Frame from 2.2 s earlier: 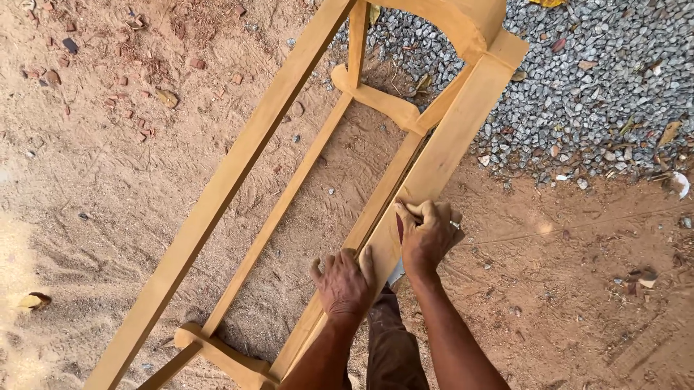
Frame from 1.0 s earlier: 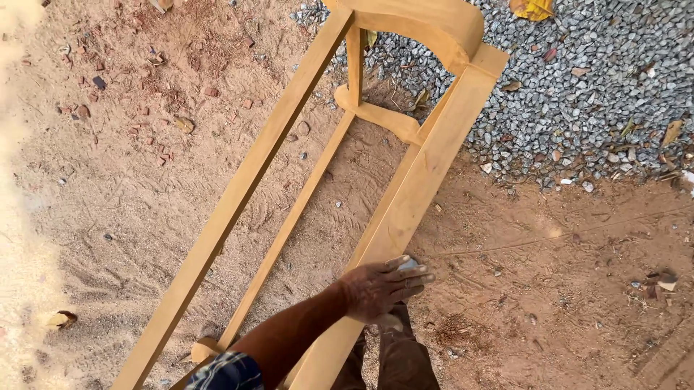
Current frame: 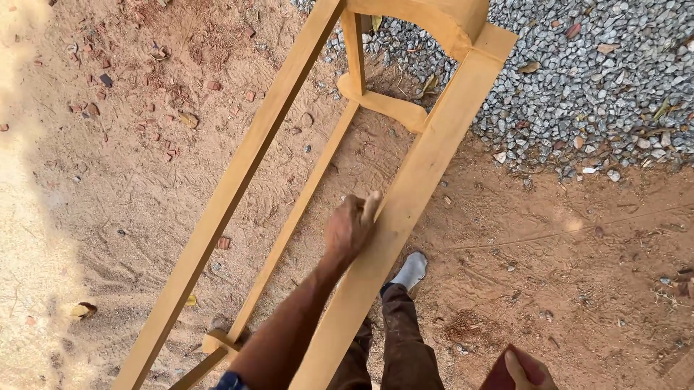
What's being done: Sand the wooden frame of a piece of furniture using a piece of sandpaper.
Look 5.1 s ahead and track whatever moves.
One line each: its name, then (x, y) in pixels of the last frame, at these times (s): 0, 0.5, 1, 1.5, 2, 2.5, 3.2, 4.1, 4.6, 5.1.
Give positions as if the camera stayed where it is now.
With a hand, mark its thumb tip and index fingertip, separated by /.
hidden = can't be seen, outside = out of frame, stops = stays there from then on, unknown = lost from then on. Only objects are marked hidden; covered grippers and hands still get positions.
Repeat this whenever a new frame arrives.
dark red sandpaper: (514, 372) (401, 239) (396, 248) (416, 199) (448, 148) (444, 111) (411, 168) (427, 162) (464, 96) (448, 118)
left hand: (378, 198)/(360, 208) (358, 236)/(351, 248) (356, 239)/(350, 250) (363, 240)/(347, 246) (362, 244)/(346, 251) (362, 248)/(348, 254) (365, 256)/(347, 256) (348, 289)/(330, 286) (348, 277)/(328, 278) (352, 265)/(331, 269)
right hand: (513, 355)/(512, 348) (398, 221)/(407, 221) (396, 223)/(409, 231) (419, 175)/(433, 190) (448, 125)/(461, 141) (439, 88)/(452, 94) (411, 137)/(426, 143) (416, 147)/(428, 142) (443, 89)/(465, 85) (432, 112)/(446, 108)

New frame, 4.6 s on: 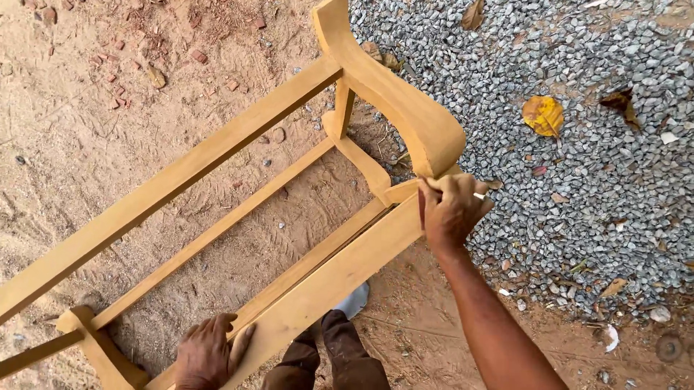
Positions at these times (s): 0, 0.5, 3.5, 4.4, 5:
dark red sandpaper: (422, 206) (397, 223) hidden (555, 294) (441, 309)
left hand: (248, 327)/(231, 317) (255, 318)/(237, 310) (502, 246)/(460, 231) (520, 329)/(488, 307) (412, 294)/(416, 303)
right hand: (406, 190)/(426, 196) (386, 209)/(399, 212) unknown

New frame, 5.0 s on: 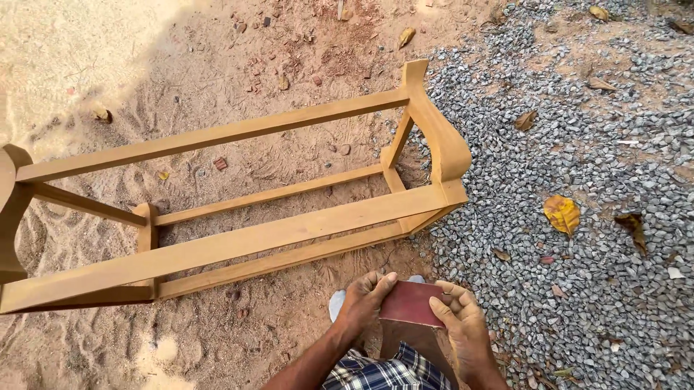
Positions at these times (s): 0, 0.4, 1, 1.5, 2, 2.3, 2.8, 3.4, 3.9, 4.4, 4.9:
dark red sandpaper: (411, 303) (386, 313) (393, 335) (449, 240) (417, 205) (416, 206) (358, 221) (379, 218) (418, 200) (371, 212) (412, 200)
left hand: (394, 279)/(394, 291) (385, 281)/(387, 302) (405, 301)/(398, 318) (346, 212)/(333, 211) (329, 216)/(316, 226) (331, 217)/(318, 222) stops
right hand: (434, 300)/(437, 286) (397, 337)/(389, 309) (394, 353)/(389, 324) (448, 252)/(452, 232) (423, 219)/(423, 197) (424, 224)/(419, 198) (376, 226)/(376, 210) (394, 226)/(399, 208) (415, 214)/(412, 201) (391, 220)/(389, 203) (407, 219)/(408, 200)

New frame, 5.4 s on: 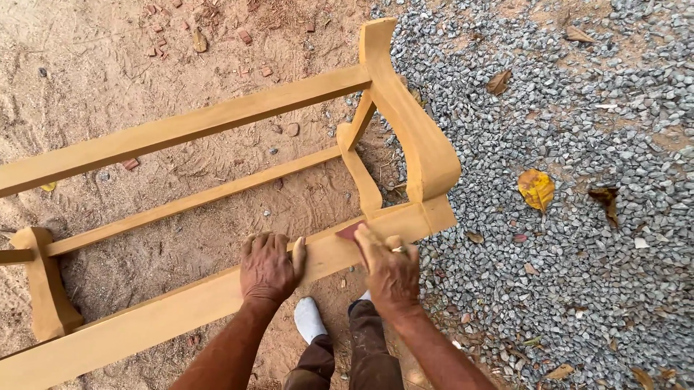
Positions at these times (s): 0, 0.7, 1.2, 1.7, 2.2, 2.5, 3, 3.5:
dark red sandpaper: (352, 236) (367, 221) (376, 223) (408, 228) (408, 210) (411, 215) (418, 223) (419, 212)
right hand: (383, 243)/(379, 222) (389, 232)/(385, 216) (389, 239)/(388, 219) (419, 246)/(415, 223) (420, 237)/(417, 216) (420, 239)/(418, 220) (422, 239)/(421, 220) (428, 233)/(427, 231)

